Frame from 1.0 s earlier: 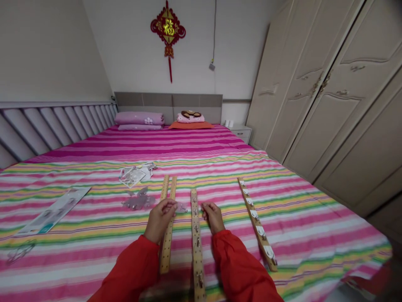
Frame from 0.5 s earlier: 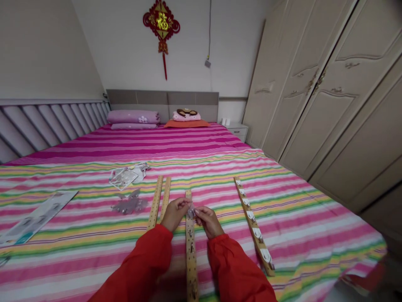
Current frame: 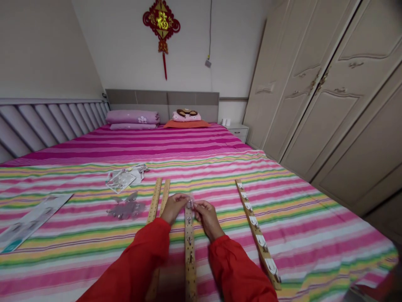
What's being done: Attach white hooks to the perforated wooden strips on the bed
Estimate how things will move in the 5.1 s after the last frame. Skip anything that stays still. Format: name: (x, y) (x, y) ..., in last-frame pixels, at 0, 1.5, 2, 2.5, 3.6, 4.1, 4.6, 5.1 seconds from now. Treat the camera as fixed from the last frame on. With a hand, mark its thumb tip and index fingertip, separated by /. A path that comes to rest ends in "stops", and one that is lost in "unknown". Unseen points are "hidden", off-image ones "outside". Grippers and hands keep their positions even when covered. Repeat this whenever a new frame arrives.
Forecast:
clear adhesive hook: (190, 204) (188, 197) (188, 198) (188, 197) (185, 203) (185, 202) (193, 193) (233, 188)
perforated wooden strip with clear hooks: (190, 238) (190, 238) (190, 238) (190, 238) (190, 238) (193, 247) (208, 240) (242, 227)
left hand: (191, 198)/(190, 198) (187, 196)/(188, 192) (186, 199)/(188, 190) (186, 196)/(186, 191) (134, 240)/(139, 232) (115, 251)/(121, 244) (119, 252)/(123, 244) (118, 253)/(122, 247)

